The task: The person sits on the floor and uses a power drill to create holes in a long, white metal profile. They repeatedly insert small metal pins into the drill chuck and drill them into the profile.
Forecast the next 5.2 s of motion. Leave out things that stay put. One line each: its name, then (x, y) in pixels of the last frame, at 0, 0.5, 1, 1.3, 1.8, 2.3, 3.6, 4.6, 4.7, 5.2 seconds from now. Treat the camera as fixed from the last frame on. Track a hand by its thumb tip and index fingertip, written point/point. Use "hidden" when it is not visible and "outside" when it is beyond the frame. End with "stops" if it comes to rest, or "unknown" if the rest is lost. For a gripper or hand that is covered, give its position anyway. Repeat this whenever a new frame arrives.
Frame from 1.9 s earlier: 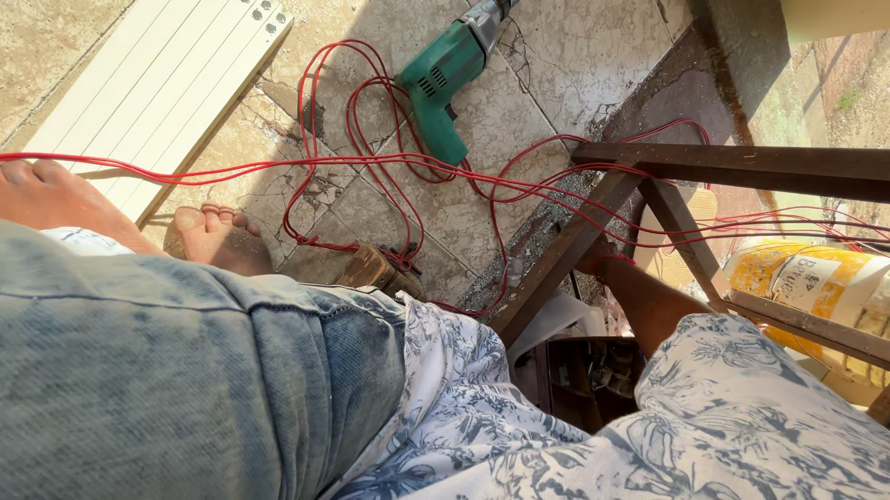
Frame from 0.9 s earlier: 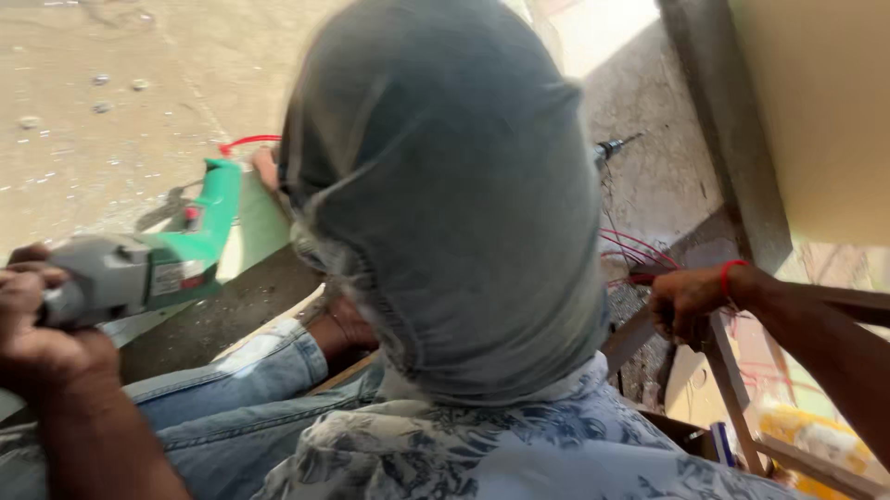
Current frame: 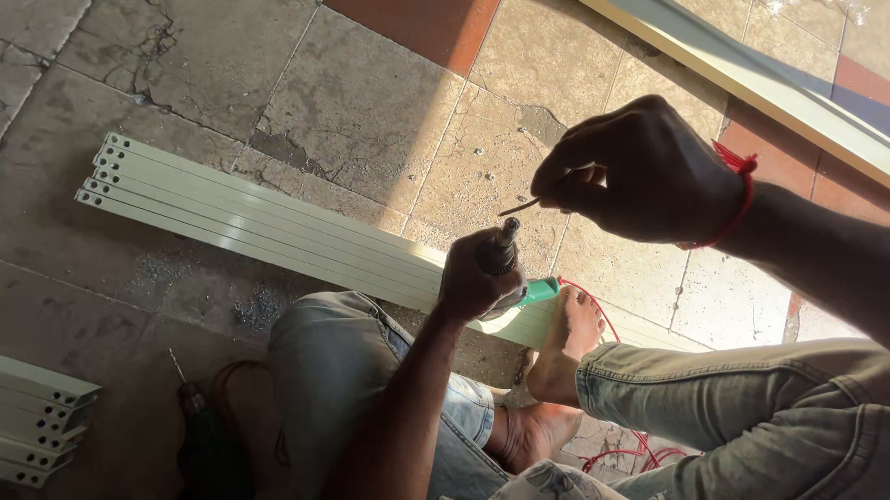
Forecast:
green and grey power drill: (509, 282) (508, 280) (511, 279) (507, 302) (511, 284) (511, 285) (512, 282) stops
thin metal pin: (521, 207) (535, 215) (532, 210) (531, 207) (529, 203) (523, 216) hidden (527, 205) (526, 207) (534, 188)
right hand: (552, 189)/(545, 185) (558, 199)/(554, 203) (532, 224)/(548, 220) (505, 243)/(508, 240) (533, 201)/(535, 199) (529, 211)/(536, 212) (525, 230)/(526, 226) (535, 204)/(535, 208) (533, 214)/(535, 213) (542, 219)/(547, 220)

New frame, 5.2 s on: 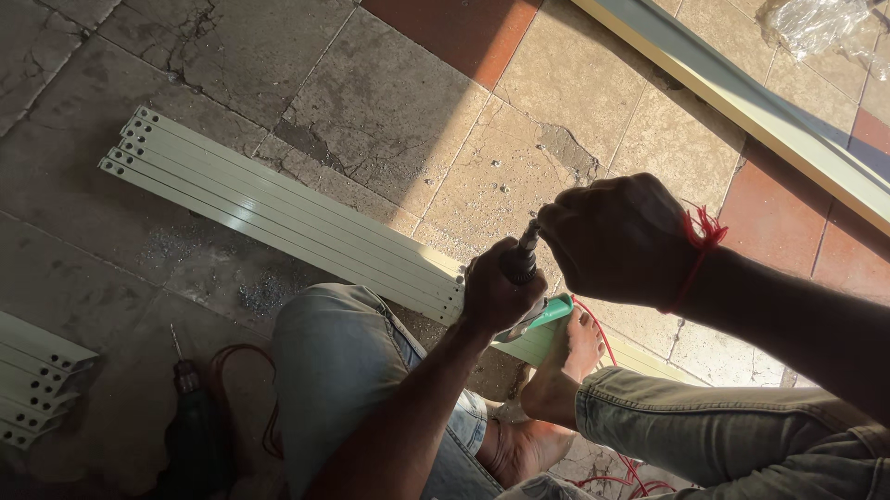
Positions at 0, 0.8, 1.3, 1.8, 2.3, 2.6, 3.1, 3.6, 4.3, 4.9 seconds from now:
thin metal pin: (554, 202) (570, 174) (545, 166) (555, 225) (555, 241) (555, 228) stops
right hand: (560, 233)/(564, 234) (573, 187)/(548, 168) (561, 211)/(549, 203) (568, 214)/(557, 213) (551, 228)/(543, 235) (565, 224)/(556, 220) (566, 222)/(564, 218) (569, 228)/(566, 224) (561, 233)/(584, 242) (563, 213)/(555, 224)

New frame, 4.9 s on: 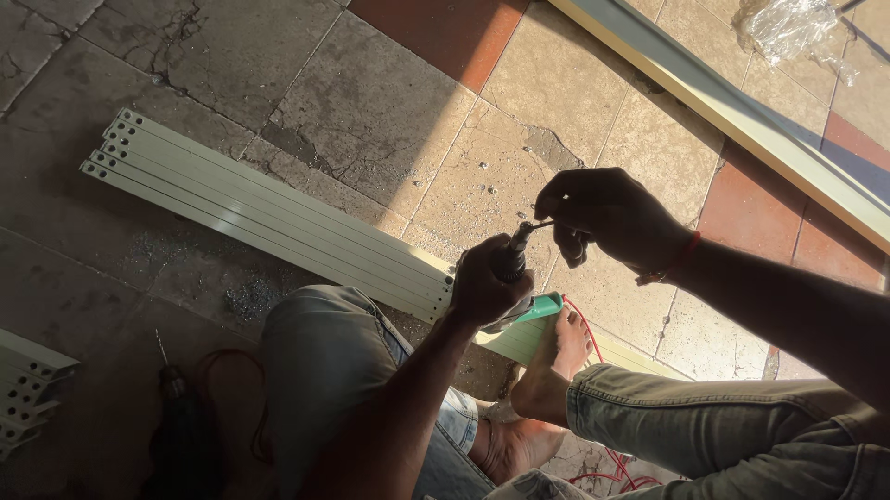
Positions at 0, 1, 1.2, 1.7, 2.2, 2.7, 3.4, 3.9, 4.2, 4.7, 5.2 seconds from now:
thin metal pin: (544, 225) (524, 203) (532, 202) (526, 217) (522, 242) (524, 241) (528, 240) hidden hidden hidden (543, 225)
left hand: (529, 274)/(515, 264) (533, 280)/(517, 267) (534, 286)/(518, 273) (536, 288)/(521, 273) (542, 300)/(541, 266) (543, 305)/(539, 277) (537, 298)/(534, 272) (537, 300)/(541, 264) (538, 300)/(535, 274) (539, 298)/(535, 272) (538, 298)/(530, 279)
right hand: (548, 211)/(541, 222) (540, 245)/(525, 228) (540, 242)/(532, 231) (545, 249)/(535, 238) (568, 271)/(549, 257) (574, 281)/(544, 274) (566, 273)/(544, 255) (563, 276)/(549, 265) (564, 276)/(541, 272) (575, 270)/(546, 271) (543, 272)/(564, 245)

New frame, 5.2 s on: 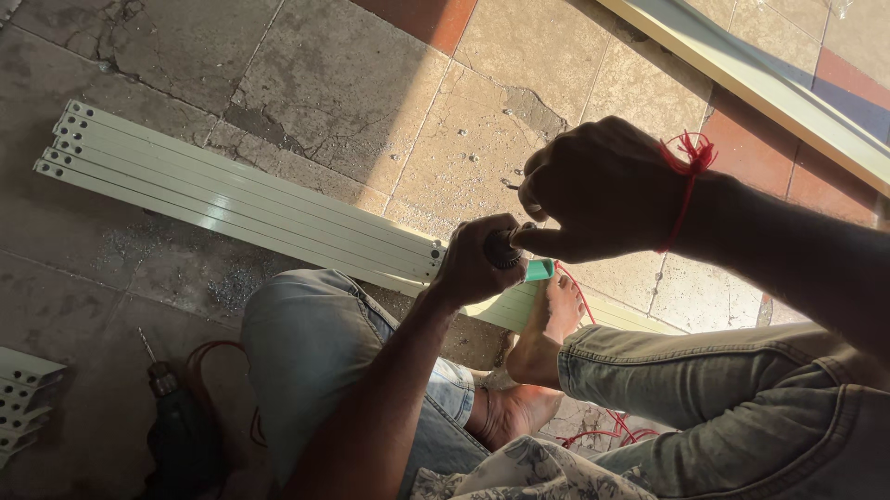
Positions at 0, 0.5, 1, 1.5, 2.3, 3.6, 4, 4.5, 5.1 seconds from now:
green and grey power drill: (512, 262) (515, 259) (517, 254) (501, 227) (554, 272) (541, 282) (540, 250) (542, 292) (523, 238)
thin metal pin: (516, 187) (543, 95) (467, 141) (429, 164) stops
left hand: (523, 264)/(513, 246) (522, 263)/(518, 237) (524, 267)/(516, 249) (442, 185)/(468, 187) (499, 248)/(543, 256) (487, 258)/(531, 255) (483, 243)/(529, 243) (492, 266)/(528, 263) (472, 237)/(525, 235)
right hand: (521, 237)/(541, 208) (542, 165)/(535, 125) (496, 182)/(474, 179) (610, 289)/(526, 209) (591, 310)/(548, 238) (563, 322)/(524, 252) (571, 281)/(531, 214) (566, 334)/(512, 266) (550, 268)/(513, 208)

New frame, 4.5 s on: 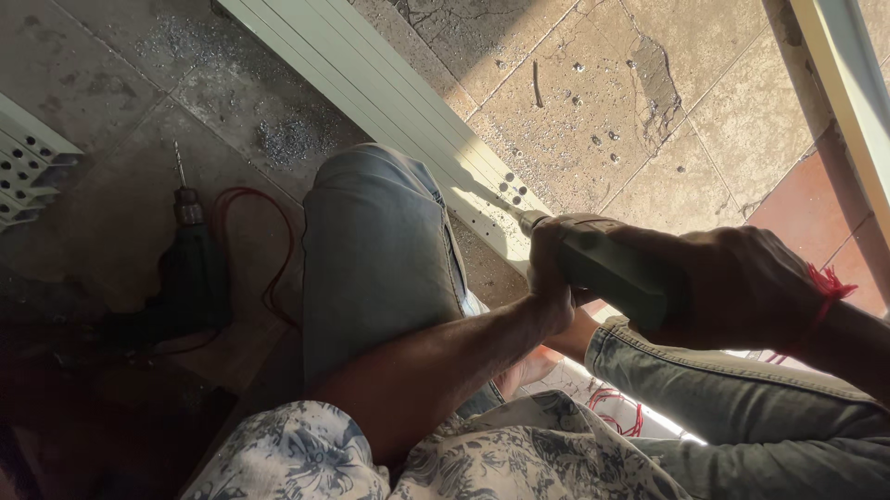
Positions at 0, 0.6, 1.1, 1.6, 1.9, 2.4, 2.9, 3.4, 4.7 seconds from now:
green and grey power drill: (605, 267) (609, 205) (598, 262) (583, 214) (622, 213) (575, 248) (614, 221) (593, 238) (615, 240)
left hand: (556, 220)/(584, 231) (548, 183)/(598, 201) (547, 217)/(575, 228) (531, 191)/(578, 203) (557, 189)/(600, 210) (530, 206)/(568, 216) (551, 195)/(590, 213) (542, 205)/(575, 218) (628, 239)/(645, 210)
right hand: (631, 317)/(600, 230) (641, 247)/(625, 170) (626, 312)/(598, 231) (618, 265)/(598, 186) (654, 263)/(636, 180) (602, 293)/(571, 215) (649, 271)/(618, 188) (632, 282)/(593, 208) (665, 285)/(654, 259)

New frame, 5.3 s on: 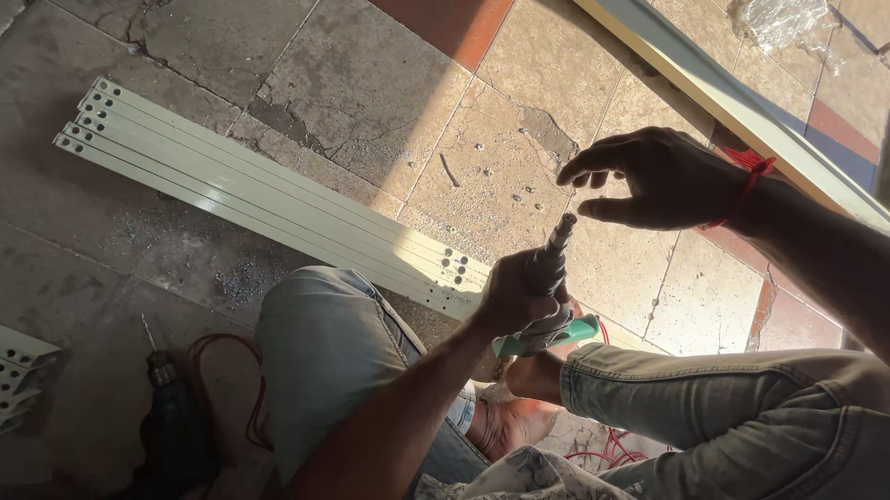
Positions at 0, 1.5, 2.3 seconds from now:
green and grey power drill: (545, 306) (537, 310) (541, 329)
left hand: (553, 302)/(554, 284) (554, 299)/(551, 278) (546, 341)/(552, 310)
right hand: (583, 210)/(563, 177) (563, 223)/(570, 209) (437, 194)/(450, 188)

